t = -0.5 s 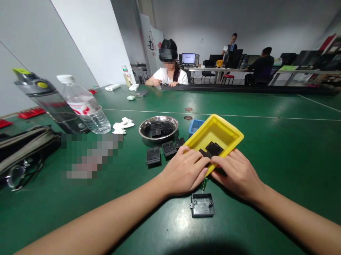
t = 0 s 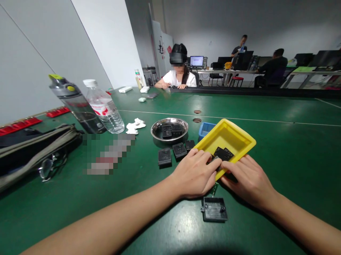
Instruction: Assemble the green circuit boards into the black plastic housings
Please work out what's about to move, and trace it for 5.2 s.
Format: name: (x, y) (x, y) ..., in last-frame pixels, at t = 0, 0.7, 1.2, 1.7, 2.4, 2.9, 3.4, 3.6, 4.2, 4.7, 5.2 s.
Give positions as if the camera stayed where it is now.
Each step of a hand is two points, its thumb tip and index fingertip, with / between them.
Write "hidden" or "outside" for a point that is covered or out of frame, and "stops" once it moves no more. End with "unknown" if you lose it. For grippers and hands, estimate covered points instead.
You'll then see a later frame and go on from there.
yellow plastic bin: (225, 147) (261, 136) (269, 141) stops
black SPD plastic housing: (214, 209) (214, 209) (214, 209) (214, 198) (212, 178) (212, 177) (211, 175) (210, 173) (212, 171) (214, 167) (212, 171)
green circuit board: (214, 189) (214, 189) (214, 189) (213, 177) (209, 160) (216, 165) (220, 162) (220, 161) (221, 158) stops
flat black cover plate: (215, 159) (211, 158) (223, 174) (223, 174) (227, 161) (228, 159) stops
left hand: (215, 172)/(218, 165) (211, 175)/(215, 167) (213, 200)/(216, 174) (222, 223)/(227, 191) (216, 192)/(212, 176) (217, 189)/(217, 173) (213, 183)/(213, 169) (212, 181)/(212, 169) (210, 179)/(211, 168) (211, 174)/(211, 165) (212, 179)/(211, 167)
right hand: (221, 172)/(220, 167) (250, 153)/(257, 149) (249, 150)/(253, 143) (234, 149)/(230, 138) (228, 163)/(222, 159) (218, 178)/(210, 164) (223, 166)/(219, 161) (223, 165)/(219, 160) (223, 165)/(219, 157) (227, 177)/(218, 160) (218, 181)/(209, 166)

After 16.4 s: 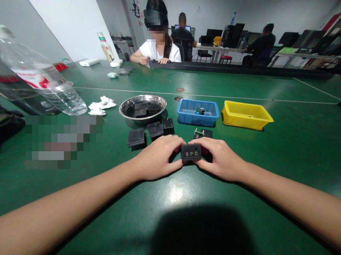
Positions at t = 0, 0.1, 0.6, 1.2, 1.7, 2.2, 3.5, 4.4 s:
black SPD plastic housing: (191, 152) (190, 152) (189, 152) (193, 153) (187, 150) (190, 150) (189, 154) (182, 144)
left hand: (186, 160)/(185, 153) (186, 160)/(185, 153) (185, 160)/(185, 154) (187, 161)/(192, 147) (188, 160)/(187, 147) (189, 159)/(188, 147) (188, 163)/(187, 150) (184, 151)/(182, 141)
right hand: (196, 160)/(188, 149) (196, 159)/(188, 149) (195, 162)/(189, 146) (192, 164)/(189, 149) (193, 163)/(190, 145) (195, 160)/(191, 148) (197, 162)/(191, 152) (203, 142)/(199, 129)

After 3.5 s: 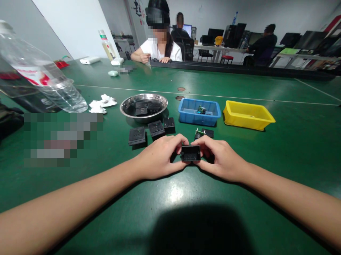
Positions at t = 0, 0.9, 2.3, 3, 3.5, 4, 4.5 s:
black SPD plastic housing: (191, 154) (183, 144) (182, 136) stops
green circuit board: (200, 133) (200, 137) (190, 150) (191, 153) stops
left hand: (189, 163)/(188, 150) (186, 151)/(183, 141) (187, 157)/(189, 153) (189, 162)/(189, 158) stops
right hand: (198, 162)/(192, 152) (204, 142)/(201, 130) (195, 159)/(194, 145) (194, 163)/(191, 151) stops

